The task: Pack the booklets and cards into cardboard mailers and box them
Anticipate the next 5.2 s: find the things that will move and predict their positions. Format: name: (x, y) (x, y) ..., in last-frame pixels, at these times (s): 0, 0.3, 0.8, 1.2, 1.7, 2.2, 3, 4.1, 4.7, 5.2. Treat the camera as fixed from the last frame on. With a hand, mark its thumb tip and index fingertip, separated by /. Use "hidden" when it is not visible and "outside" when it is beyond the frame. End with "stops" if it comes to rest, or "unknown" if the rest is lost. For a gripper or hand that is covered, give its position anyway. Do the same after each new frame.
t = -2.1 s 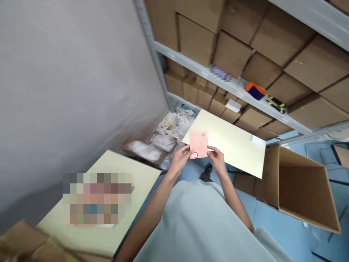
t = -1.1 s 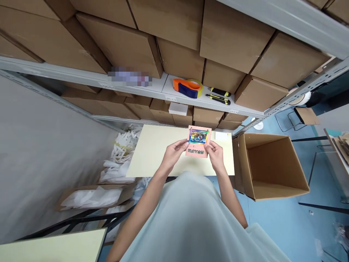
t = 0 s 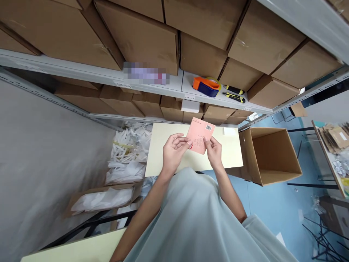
pink booklet with colorful cover picture: (200, 135) (198, 138) (196, 139) (193, 134) (202, 137) (195, 132) (200, 137) (197, 130) (202, 137) (202, 138)
left hand: (193, 142)/(184, 136) (186, 141)/(179, 135) (183, 139)/(179, 132) (192, 140)/(190, 138) (197, 139)/(192, 131) (196, 135)/(192, 133) (195, 136)/(193, 133) (201, 139)/(199, 135) (195, 139)/(188, 132) (193, 137)/(185, 129)
right hand: (205, 137)/(201, 141) (202, 139)/(198, 141) (202, 140)/(197, 139) (206, 137)/(206, 131) (210, 137)/(206, 136) (210, 134)/(209, 129) (207, 137)/(202, 137) (200, 141)/(200, 133) (207, 137)/(203, 136) (207, 137)/(202, 136)

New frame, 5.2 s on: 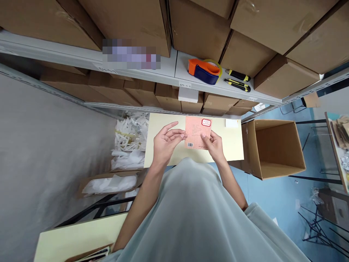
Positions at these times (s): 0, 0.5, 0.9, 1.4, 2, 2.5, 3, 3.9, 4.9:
pink booklet with colorful cover picture: (198, 132) (199, 133) (200, 136) (200, 137) (199, 135) (200, 130) (198, 134) (198, 134) (176, 134)
left hand: (186, 134)/(178, 123) (185, 135)/(179, 125) (185, 137)/(179, 127) (186, 140)/(178, 127) (194, 139)/(193, 139) (200, 142)/(198, 134) (190, 137)/(188, 135) (185, 134)/(185, 132) (165, 140)/(166, 135)
right hand: (201, 134)/(198, 131) (204, 135)/(200, 131) (203, 138)/(200, 134) (204, 139)/(201, 136) (203, 136)/(199, 133) (200, 136)/(197, 130) (207, 139)/(202, 135) (205, 140)/(201, 139) (177, 143)/(178, 135)

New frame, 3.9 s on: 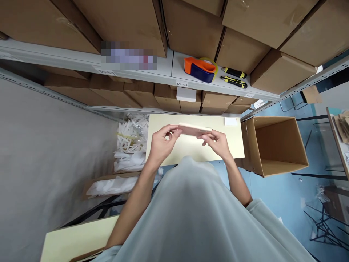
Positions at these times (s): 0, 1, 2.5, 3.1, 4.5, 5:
pink booklet with colorful cover picture: (195, 130) (176, 133) (162, 124) stops
translucent white wrapping sheet: hidden hidden hidden hidden (135, 142) (200, 139)
left hand: (182, 130)/(181, 129) (164, 139)/(165, 134) (143, 181)/(138, 177) (91, 200)/(92, 199) (124, 153)/(122, 150) (190, 134)/(185, 132)
right hand: (201, 135)/(199, 135) (176, 141)/(177, 134) (159, 163)/(157, 160) (108, 189)/(107, 189) (164, 140)/(163, 134) (216, 132)/(214, 130)

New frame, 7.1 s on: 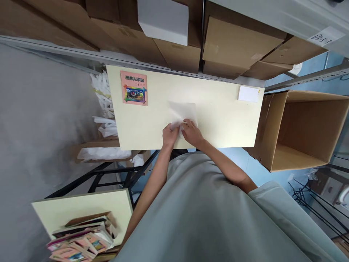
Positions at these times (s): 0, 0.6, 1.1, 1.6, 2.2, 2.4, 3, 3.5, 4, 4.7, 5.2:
pink booklet with colorful cover picture: (134, 88) (134, 88) (134, 88) (134, 88) (127, 92) (148, 104) (179, 113) (179, 113) (178, 112) (179, 112) (178, 115)
translucent white wrapping sheet: (183, 117) (202, 119) (200, 112) (188, 112) (196, 113) (196, 113) (196, 113) (197, 112) (177, 108) stops
left hand: (179, 123)/(179, 126) (196, 133)/(192, 121) (184, 126)/(187, 126) (166, 125)/(170, 120) (118, 100)/(122, 102) (135, 113)/(142, 114) (170, 120)/(171, 119) (191, 121)/(193, 118) (168, 113)/(169, 118) (169, 116)/(169, 111) (170, 114)/(170, 112)
right hand: (183, 130)/(179, 127) (219, 119)/(220, 120) (220, 107)/(220, 110) (197, 106)/(202, 99) (137, 105)/(140, 100) (154, 109)/(160, 106) (187, 119)/(188, 119) (218, 117)/(217, 118) (172, 125)/(170, 116) (187, 114)/(189, 108) (180, 113)/(184, 113)

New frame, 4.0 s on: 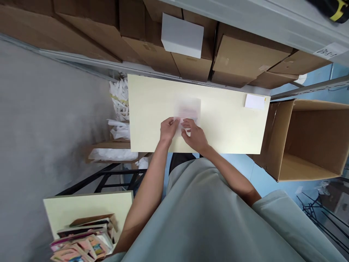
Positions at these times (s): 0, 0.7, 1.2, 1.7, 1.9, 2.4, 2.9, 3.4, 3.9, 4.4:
pink booklet with colorful cover picture: (188, 117) (188, 117) (187, 120) (199, 126) (203, 130) (194, 132) (162, 128) (135, 102) (131, 99) (100, 115)
translucent white wrapping sheet: (187, 114) (187, 114) (186, 116) (199, 120) (203, 124) (195, 126) (164, 123) (136, 100) (131, 96) (98, 112)
left hand: (179, 118)/(179, 123) (179, 121)/(179, 116) (180, 118)/(180, 117) (189, 125)/(188, 123) (193, 127)/(193, 125) (185, 129)/(188, 129) (153, 124)/(157, 123) (133, 107)/(131, 99) (130, 108)/(129, 101) (94, 154)/(91, 144)
right hand: (182, 129)/(180, 120) (195, 119)/(198, 113) (189, 118)/(193, 119) (204, 126)/(204, 122) (207, 131)/(205, 124) (199, 133)/(196, 122) (164, 117)/(172, 110) (142, 93)/(140, 88) (141, 91)/(142, 77) (123, 139)/(121, 128)

